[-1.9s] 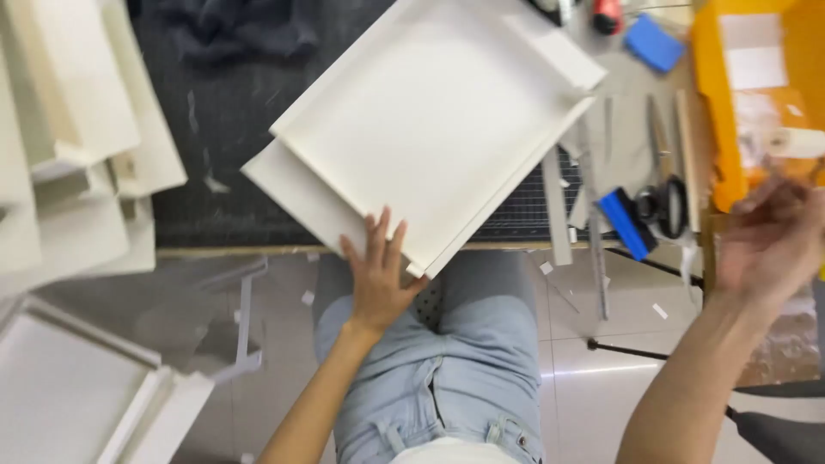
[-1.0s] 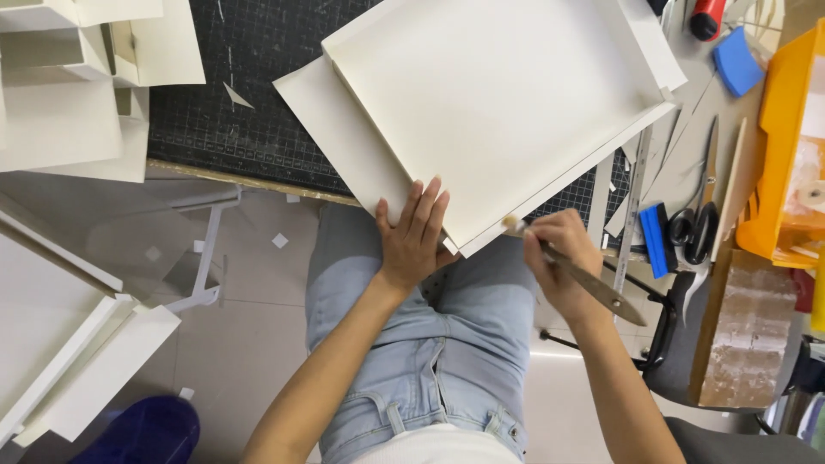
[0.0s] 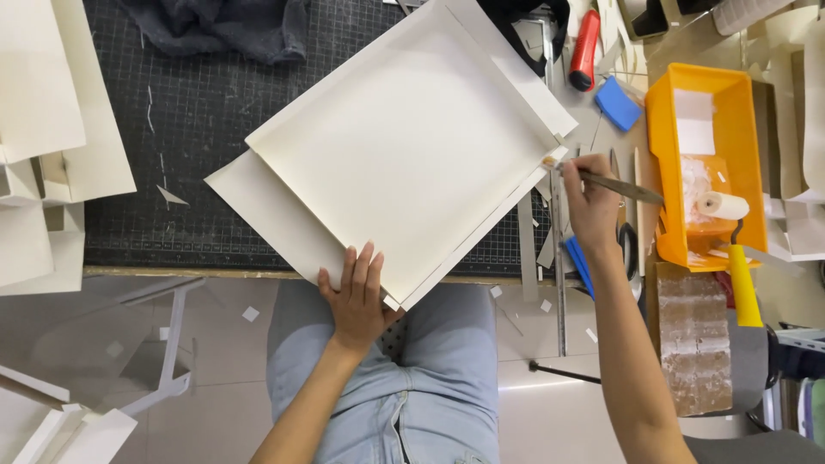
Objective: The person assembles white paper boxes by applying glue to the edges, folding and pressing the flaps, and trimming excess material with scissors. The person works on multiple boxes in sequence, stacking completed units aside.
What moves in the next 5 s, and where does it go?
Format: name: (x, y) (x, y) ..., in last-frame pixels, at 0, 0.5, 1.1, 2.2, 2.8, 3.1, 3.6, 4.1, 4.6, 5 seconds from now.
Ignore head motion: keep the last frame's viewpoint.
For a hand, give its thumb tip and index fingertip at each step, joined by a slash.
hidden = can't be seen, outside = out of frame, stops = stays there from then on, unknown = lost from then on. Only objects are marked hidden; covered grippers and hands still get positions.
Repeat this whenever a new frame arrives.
wooden-handled glue brush: (606, 182) (629, 153) (480, 298) (472, 303) (565, 213) (653, 184) (664, 166) (655, 157) (554, 236) (502, 291)
right hand: (566, 163)/(568, 167) (591, 139)/(589, 149) (437, 278)/(440, 285) (434, 303)/(436, 308) (519, 205)/(520, 212) (611, 159)/(603, 169) (618, 145)/(615, 146) (609, 144)/(601, 160) (508, 218)/(503, 229) (449, 289)/(449, 298)

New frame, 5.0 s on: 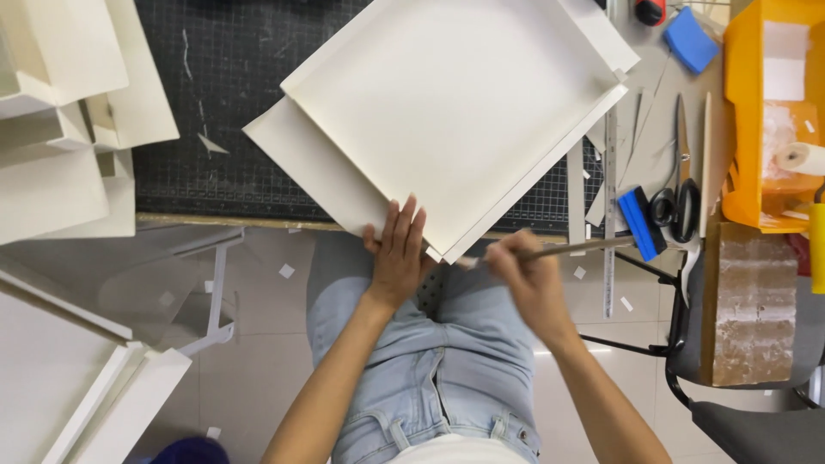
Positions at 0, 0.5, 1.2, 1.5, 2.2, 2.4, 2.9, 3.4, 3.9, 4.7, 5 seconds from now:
white paper box with flaps: (451, 103) (450, 97) (455, 99) (438, 128) (425, 121) (422, 123) (429, 126) (428, 88) (422, 90) (403, 79) (415, 73)
wooden-handled glue brush: (548, 251) (491, 234) (521, 216) (673, 221) (666, 107) (655, 107) (665, 116) (773, 210) (775, 197) stops
left hand: (444, 254)/(426, 208) (438, 250)/(431, 208) (442, 252)/(435, 214) (359, 265)/(396, 226) (577, 121)/(615, 81) (574, 123)/(607, 74) (579, 123)/(610, 69) (554, 90)/(582, 34) outside (246, 191)/(250, 186) (283, 208)/(277, 208)
right hand: (489, 250)/(488, 259) (436, 252)/(452, 253) (467, 228)/(474, 242) (621, 211)/(626, 199) (646, 112)/(648, 111) (646, 104)/(650, 106) (656, 115)/(660, 116) (823, 198)/(819, 169) (594, 174)/(593, 150) (536, 165)/(547, 171) (547, 159)/(559, 164)

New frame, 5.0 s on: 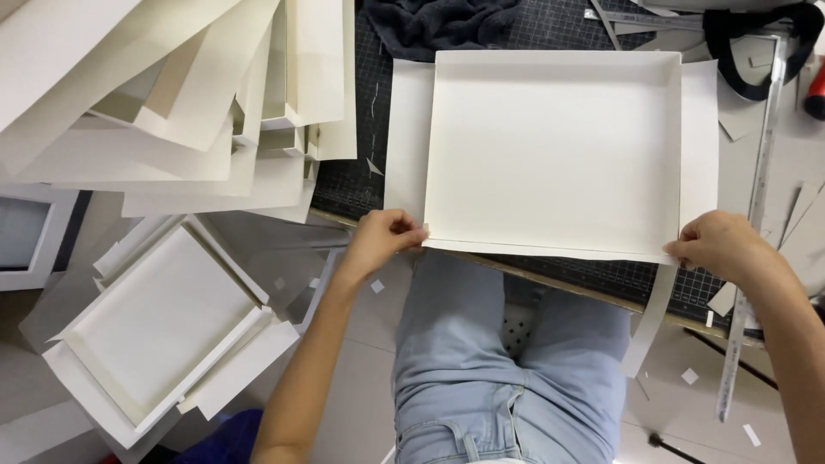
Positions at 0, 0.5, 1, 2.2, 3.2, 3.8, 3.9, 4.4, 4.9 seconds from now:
white paper box with flaps: (554, 152) (544, 156) (527, 142) (563, 167) (547, 148) (559, 141) (554, 145) (545, 142) (540, 148)
cream bone folder: outside outside outside outside outside (559, 269) (513, 280) (674, 251) (721, 244)
dark grey cloth: (441, 21) (441, 21) (441, 21) outside (462, 15) stops
left hand: (424, 238)/(419, 237) (409, 236)/(408, 247) (439, 240)/(424, 255) (456, 15)/(460, 10) (618, 235)/(639, 206) (660, 156)/(621, 198) (659, 151)/(621, 199) (652, 154)/(618, 186) (578, 260)/(595, 229)
right hand: (672, 250)/(685, 258) (662, 254)/(671, 254) (681, 196)/(680, 213) (498, 15)/(493, 17) outside (578, 296)/(586, 263) (530, 302)/(530, 269) (694, 274)/(707, 240) (684, 288)/(670, 261)

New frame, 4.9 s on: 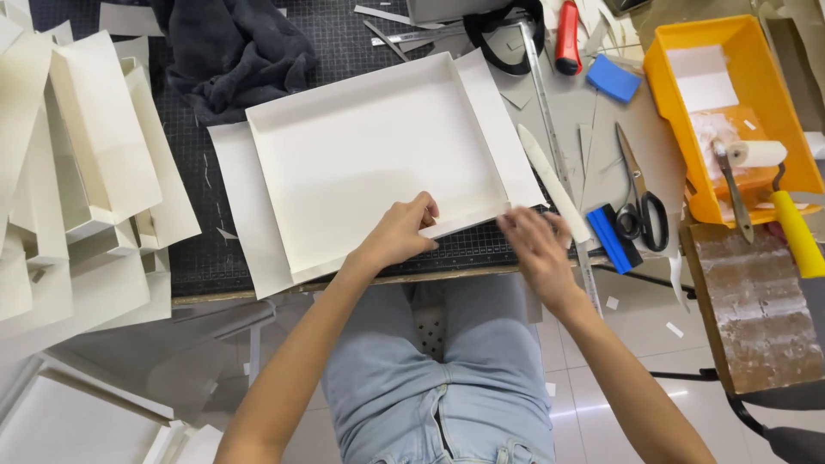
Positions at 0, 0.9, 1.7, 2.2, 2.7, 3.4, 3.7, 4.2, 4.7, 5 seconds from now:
white paper box with flaps: (376, 165) (372, 171) (371, 171) (371, 168) (363, 169) (383, 168) (413, 156) stops
cream bone folder: (552, 180) (552, 180) (552, 180) (552, 180) (552, 180) (570, 202) (589, 145) (411, 262) (419, 261) (452, 241)
left hand: (432, 250)/(435, 218) (473, 229)/(476, 230) (408, 251)/(412, 251) (347, 267)/(352, 267) (316, 283)/(321, 285) (325, 289)/(328, 292) (396, 281)/(396, 291) (429, 294)/(403, 238) (428, 288)/(403, 238) (430, 285)/(404, 236)
right hand: (520, 236)/(494, 220) (494, 223)/(483, 226) (434, 245)/(425, 244) (373, 263)/(370, 266) (332, 278)/(331, 279) (553, 209)/(567, 194) (581, 196)/(593, 168) (411, 303)/(416, 266) (413, 293)/(421, 262) (443, 272)/(452, 246)

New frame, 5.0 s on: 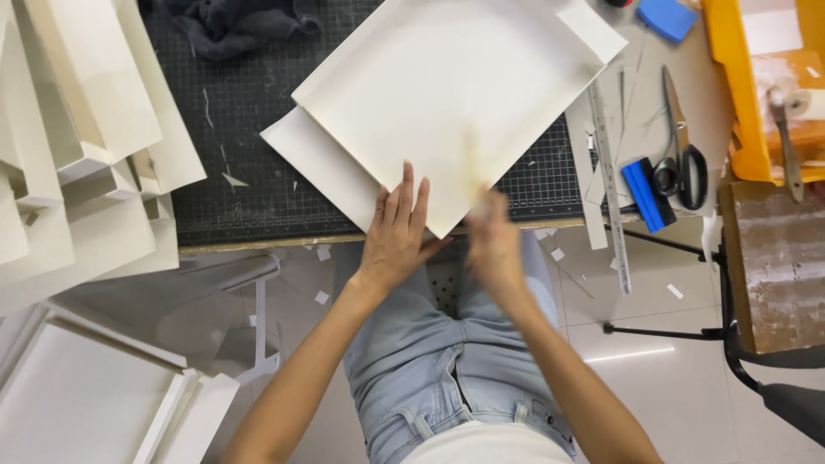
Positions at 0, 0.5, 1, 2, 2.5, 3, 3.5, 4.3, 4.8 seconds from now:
white paper box with flaps: (445, 93) (416, 110) (412, 111) (419, 118) (420, 115) (394, 71) (414, 72) (380, 76) (374, 81)
cream bone folder: (477, 187) (545, 104) (595, 96) (557, 118) (602, 87) (666, 105) (502, 140) (502, 134) (510, 112)
left hand: (451, 234)/(428, 178) (428, 263)/(408, 209) (370, 95)/(349, 33) (363, 35)/(363, 5) (360, 27)/outside outside outside outside outside
right hand: (470, 218)/(481, 190) (565, 129)/(552, 95) (596, 109)/(596, 84) (573, 101)/(568, 86) (618, 79)/(602, 81) (669, 111)/(635, 97) (497, 148)/(485, 122) (479, 127)/(463, 111) (485, 112)/(470, 101)

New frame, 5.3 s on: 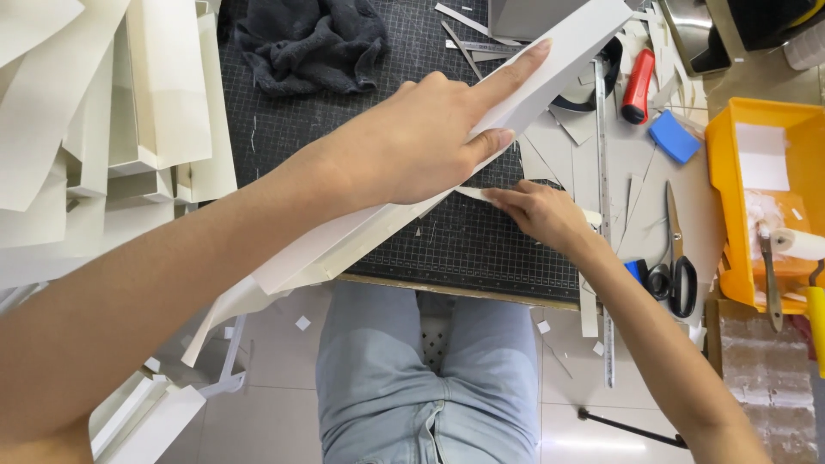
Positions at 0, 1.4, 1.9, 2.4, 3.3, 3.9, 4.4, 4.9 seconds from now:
white paper box with flaps: (412, 180) (410, 185) (410, 187) (413, 187) (416, 195) (410, 188) (427, 171) (420, 175)
cream bone folder: (526, 205) (480, 259) (468, 265) (460, 266) (513, 240) (520, 226) (539, 202) (547, 197)
right hand: (504, 203)/(490, 193) (466, 247)/(458, 222) (444, 258)/(435, 237) (437, 260)/(428, 240) (496, 224)/(488, 203) (501, 200)/(500, 185) (518, 180)/(516, 173) (525, 173)/(524, 158)

